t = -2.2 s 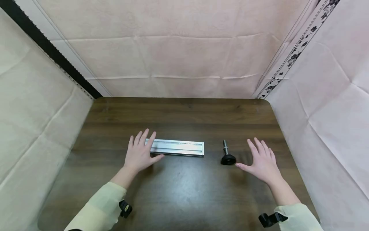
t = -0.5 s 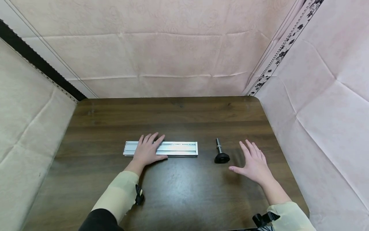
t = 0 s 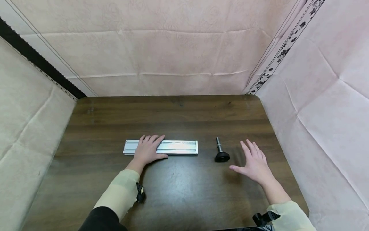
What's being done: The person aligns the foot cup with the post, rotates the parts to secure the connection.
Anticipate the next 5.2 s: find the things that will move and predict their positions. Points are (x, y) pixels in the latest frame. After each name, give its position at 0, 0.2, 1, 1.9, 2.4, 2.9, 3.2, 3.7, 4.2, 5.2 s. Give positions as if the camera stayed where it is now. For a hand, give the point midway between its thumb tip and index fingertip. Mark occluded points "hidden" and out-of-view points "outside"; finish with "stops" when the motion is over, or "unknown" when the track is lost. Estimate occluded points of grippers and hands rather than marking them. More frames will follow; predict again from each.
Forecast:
silver aluminum post: (161, 148) (161, 148) (162, 149) (174, 149) (178, 146) (182, 146) (185, 147) (187, 146) (185, 146) (183, 154)
left hand: (165, 146) (164, 146) (164, 149) (171, 151) (173, 150) (175, 151) (178, 151) stops
right hand: (234, 154) (234, 154) (233, 153) (229, 152) (223, 148) (206, 149) (202, 147) (197, 141) (190, 139) (183, 147)

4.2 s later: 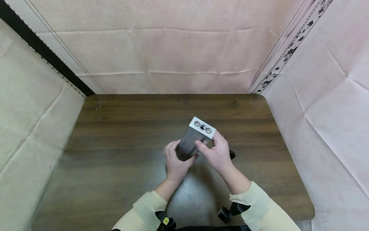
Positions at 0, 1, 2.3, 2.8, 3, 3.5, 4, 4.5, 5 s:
silver aluminum post: (192, 142) (190, 149) stops
left hand: (187, 149) (186, 149) (186, 155) stops
right hand: (197, 135) (190, 143) (189, 141) (195, 142) (201, 142) (217, 144) (230, 148) (229, 151) (227, 152)

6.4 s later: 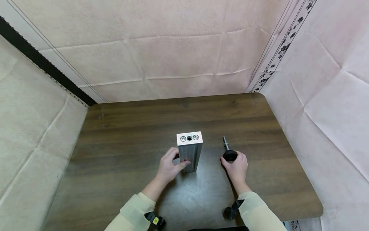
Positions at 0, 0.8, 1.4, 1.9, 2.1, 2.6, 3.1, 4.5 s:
black foot cup with threaded stem: (229, 153) (232, 153) (234, 144) (233, 137) (234, 133) (236, 126) (232, 120) (214, 115)
right hand: (227, 156) (230, 154) (231, 143) (231, 135) (232, 131) (234, 123) (234, 117) (232, 111)

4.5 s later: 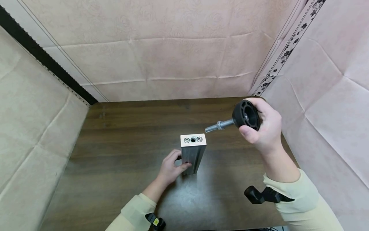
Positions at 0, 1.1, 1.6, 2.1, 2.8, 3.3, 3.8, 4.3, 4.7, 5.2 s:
black foot cup with threaded stem: (242, 118) (214, 121) (208, 118) (204, 120) (204, 120) (204, 122) (201, 122) (199, 120) (196, 120) (194, 121)
right hand: (239, 114) (206, 120) (201, 118) (195, 120) (196, 120) (194, 123) (192, 124) (190, 123) (186, 125) (185, 124)

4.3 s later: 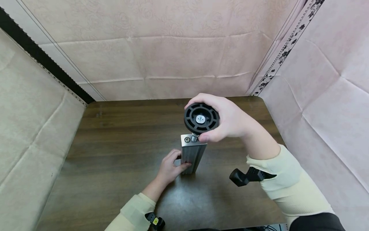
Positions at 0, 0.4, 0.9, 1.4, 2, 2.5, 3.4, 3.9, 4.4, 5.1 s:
black foot cup with threaded stem: (201, 120) (197, 120) (195, 120) (196, 119) (196, 118) (193, 117) (194, 117) (194, 117) (195, 117) (197, 118)
right hand: (191, 123) (188, 124) (186, 124) (186, 122) (187, 118) (185, 114) (195, 113) (185, 119) stops

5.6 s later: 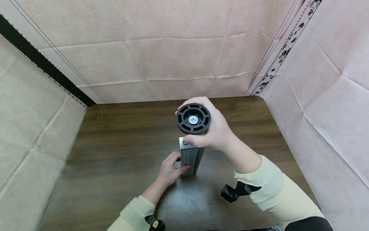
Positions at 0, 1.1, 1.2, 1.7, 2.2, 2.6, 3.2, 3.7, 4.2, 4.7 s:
right hand: (183, 119) (190, 114) (192, 112) (189, 113) (187, 115) (184, 116) (186, 120) (187, 121) (186, 121) (189, 120)

